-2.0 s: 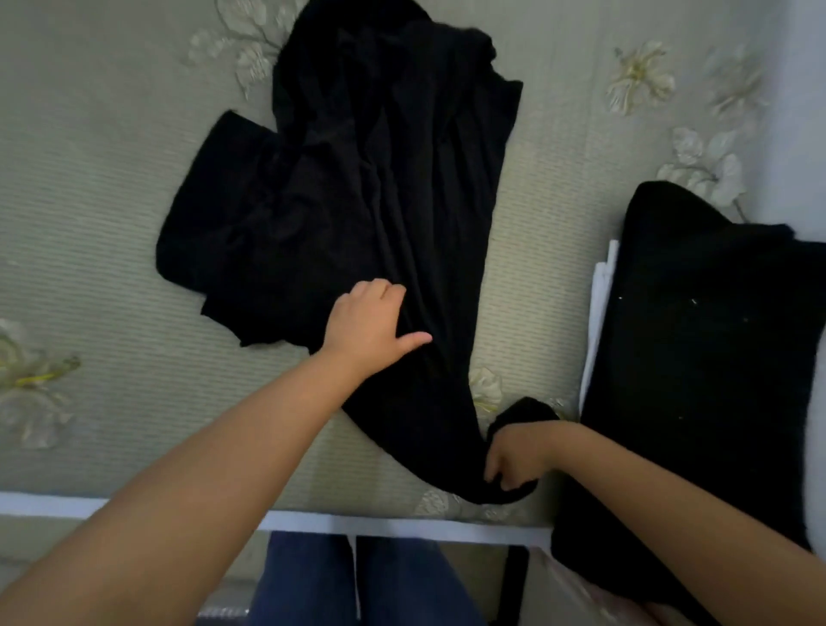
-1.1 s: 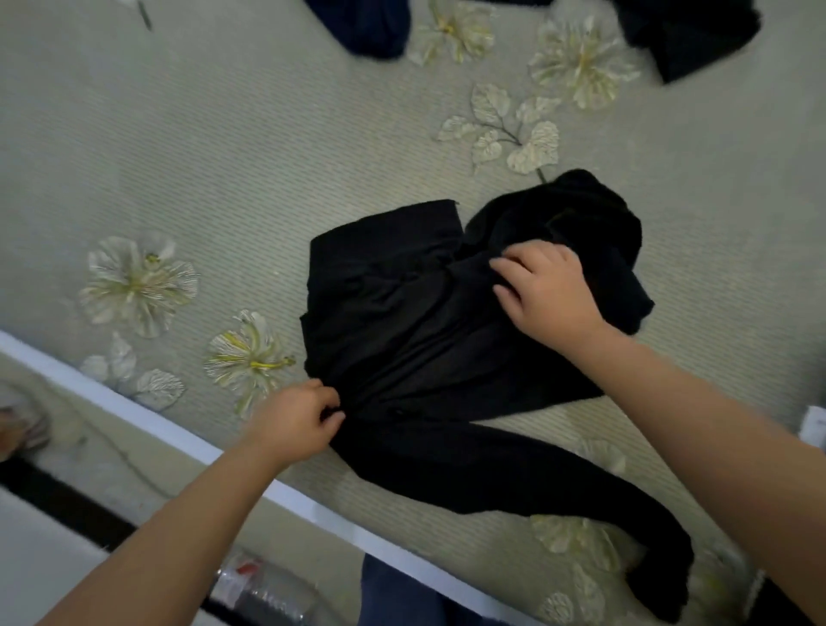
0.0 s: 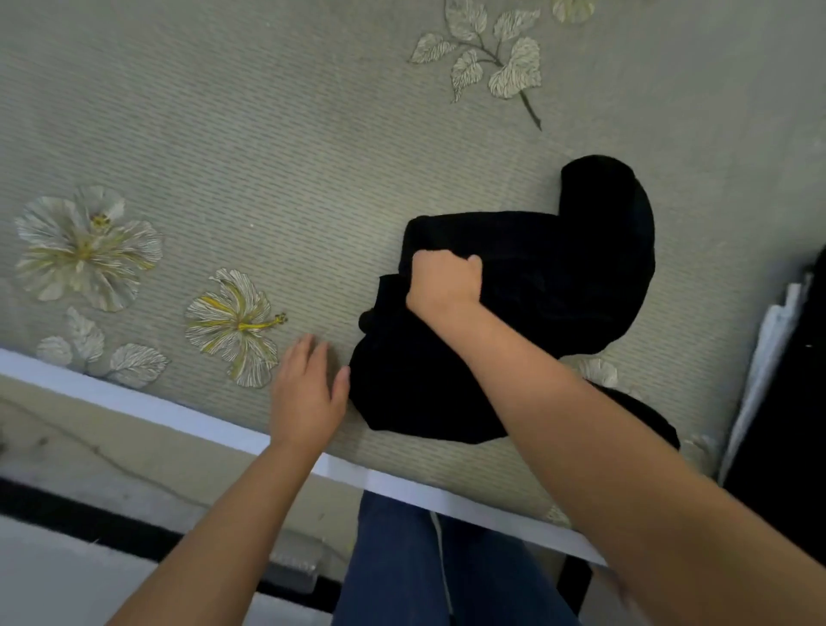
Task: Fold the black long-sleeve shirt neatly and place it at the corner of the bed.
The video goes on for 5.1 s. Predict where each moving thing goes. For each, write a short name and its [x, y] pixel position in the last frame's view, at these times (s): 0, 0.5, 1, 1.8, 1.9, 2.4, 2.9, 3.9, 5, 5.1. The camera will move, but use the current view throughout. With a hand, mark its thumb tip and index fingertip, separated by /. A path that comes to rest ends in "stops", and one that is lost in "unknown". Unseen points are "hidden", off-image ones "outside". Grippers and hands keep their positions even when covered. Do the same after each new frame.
black long-sleeve polo shirt with orange trim: [497, 290] [632, 366] [652, 372] [697, 449] [702, 447] [774, 453] hidden [383, 408] [421, 237] [419, 243]
left hand: [338, 371]/[321, 347] [594, 379]/[596, 350] [626, 293]/[652, 265] [670, 383]/[676, 365] [664, 390]/[660, 376] [795, 342]/[776, 343] unknown
right hand: [414, 285]/[415, 279] [758, 417]/[728, 418] [726, 393]/[732, 415] outside outside outside unknown

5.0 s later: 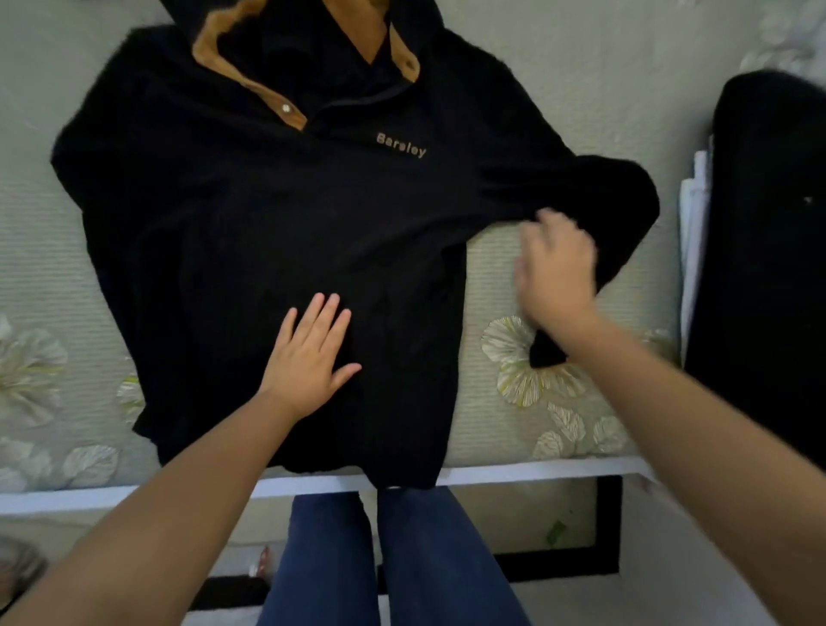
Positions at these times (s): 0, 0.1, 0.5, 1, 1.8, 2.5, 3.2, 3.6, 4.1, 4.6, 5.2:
black long-sleeve polo shirt with orange trim: [316, 239] [314, 248] [314, 264] [289, 302] [294, 313] [317, 321] [326, 306] [315, 265] [279, 210] [302, 208] [304, 188]
left hand: [357, 361]/[340, 303] [342, 385]/[324, 332] [243, 492]/[221, 428] [152, 491]/[162, 455] [126, 516]/[144, 483] [206, 500]/[220, 486] [232, 117]/[172, 92] [209, 75]/[208, 80] [200, 19]/[206, 3] outside [154, 31]/[187, 12]
right hand: [520, 261]/[529, 224] [421, 384]/[425, 329] [427, 478]/[400, 417] [460, 507]/[444, 475] [437, 513]/[435, 492] [411, 485]/[415, 463] [408, 125]/[413, 130] [312, 63]/outside [263, 23]/outside outside/[351, 1] [423, 17]/[407, 4]

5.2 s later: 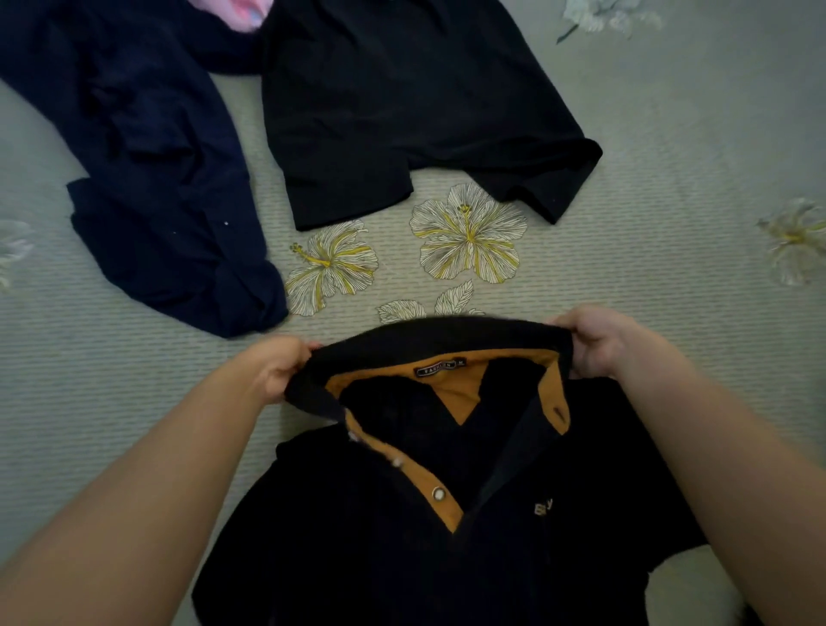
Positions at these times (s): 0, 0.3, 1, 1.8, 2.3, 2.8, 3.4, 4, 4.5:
black long-sleeve polo shirt with orange trim: [458, 555] [452, 566] [456, 573] [463, 542] [471, 543] [467, 523] [489, 554] [506, 576] [545, 623]
left hand: [299, 377]/[331, 361] [314, 376]/[335, 363] [323, 368]/[324, 369] [365, 355]/[374, 318] [365, 355]/[365, 354] [387, 307]/[366, 282] [484, 493]/[476, 432] [493, 472]/[480, 415] [585, 545]/[573, 487]
right hand: [550, 335]/[541, 338] [535, 318]/[532, 325] [562, 348]/[553, 344] [518, 341]/[500, 321] [530, 327]/[553, 332] [506, 296]/[522, 281] [695, 362]/[698, 374] [769, 543]/outside outside

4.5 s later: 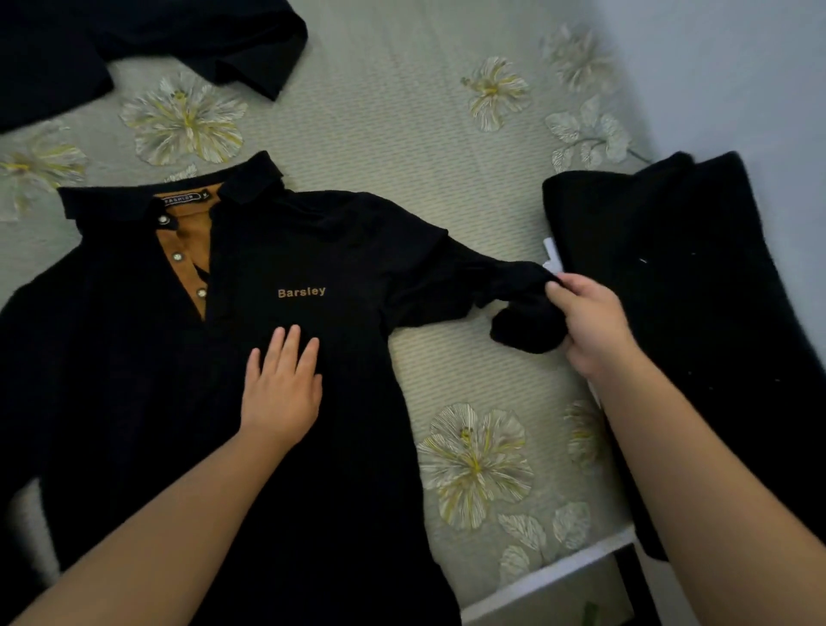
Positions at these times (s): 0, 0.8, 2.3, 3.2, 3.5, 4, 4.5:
black long-sleeve polo shirt with orange trim: [245, 413] [240, 423] [203, 413] [243, 398] [241, 407] [249, 399] [239, 398]
left hand: [319, 365]/[310, 324] [122, 383]/[65, 338] outside [158, 373]/[164, 349] [171, 376]/[172, 367] [155, 334]/[143, 297] [171, 324]/[157, 300]
right hand: [542, 288]/[532, 281] [348, 321]/[342, 284] [341, 230]/[338, 227] [438, 324]/[402, 288] [402, 327]/[406, 271] [416, 216]/[412, 219] [341, 289]/[368, 258]

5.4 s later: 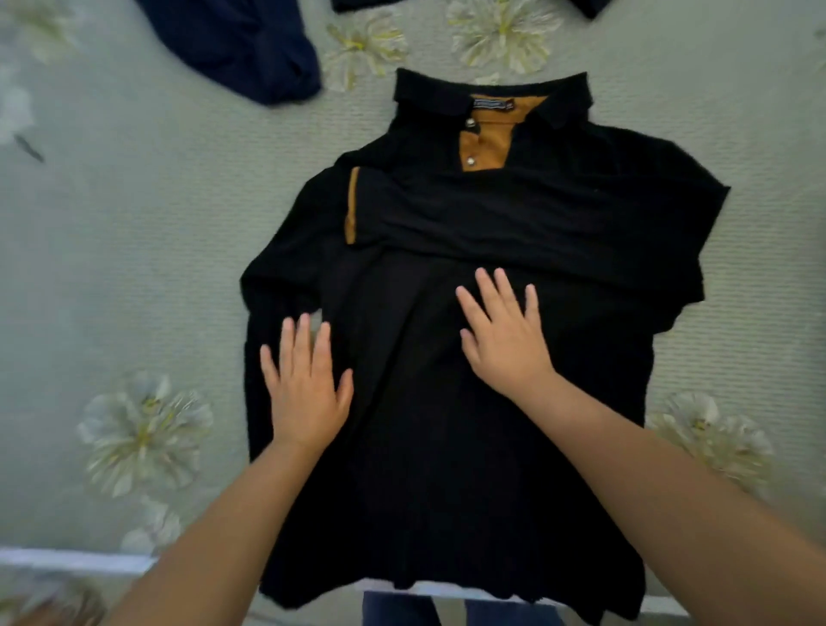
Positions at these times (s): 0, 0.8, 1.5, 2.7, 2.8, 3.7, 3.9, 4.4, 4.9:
black long-sleeve polo shirt with orange trim: [471, 348] [344, 398] [357, 330] [492, 329] [498, 326] [490, 321] [490, 323] [482, 315] [454, 312]
left hand: [343, 379]/[318, 335] outside [58, 370]/[72, 359] [360, 245]/[348, 213] [346, 225]/[332, 197] [332, 174]/[333, 184] [332, 166]/[328, 169] [344, 261]/[338, 232] [344, 290]/[340, 274]
right hand: [461, 326]/[461, 281] [332, 363]/[327, 332] [288, 302]/[286, 282] [641, 259]/[675, 226] [670, 251]/[675, 235] [749, 256]/[728, 237] [759, 234]/[748, 216] [612, 219]/[619, 218] [406, 189]/[407, 177]

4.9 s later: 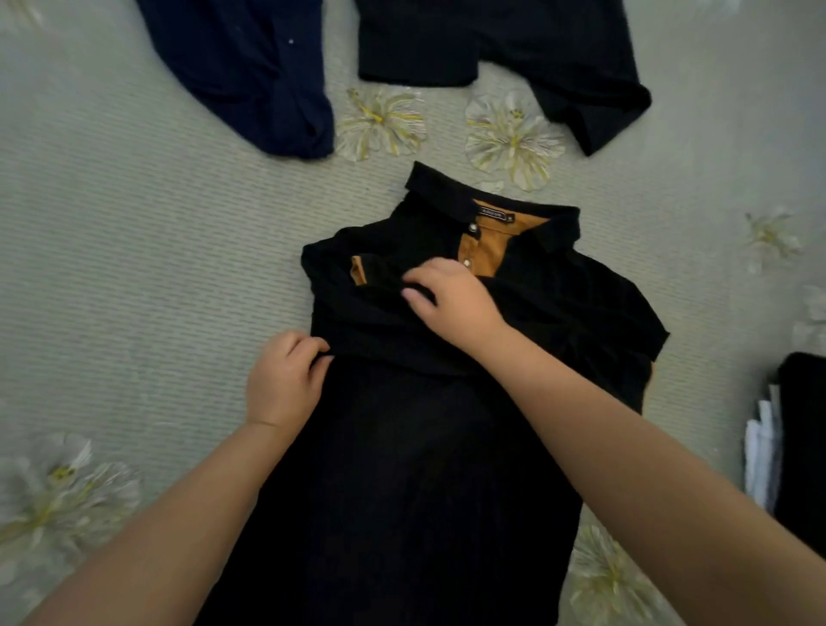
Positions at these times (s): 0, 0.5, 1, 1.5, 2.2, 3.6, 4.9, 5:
black long-sleeve polo shirt with orange trim: [432, 419] [408, 395] [412, 400] [397, 392] [443, 418] [456, 395] [456, 419] [451, 420]
left hand: [321, 371]/[321, 356] [305, 351]/[309, 362] [309, 373]/[316, 384] [286, 378]/[296, 381] [387, 359]/[385, 345] [410, 243]/[398, 239] [455, 382]/[454, 331] [453, 379]/[453, 328]
right hand: [406, 289]/[407, 273] [366, 218]/[371, 245] [315, 224]/[340, 230] [292, 203]/[311, 224] [535, 336]/[546, 317] [557, 309]/[573, 289] [650, 396]/[643, 371] [640, 401]/[624, 375]

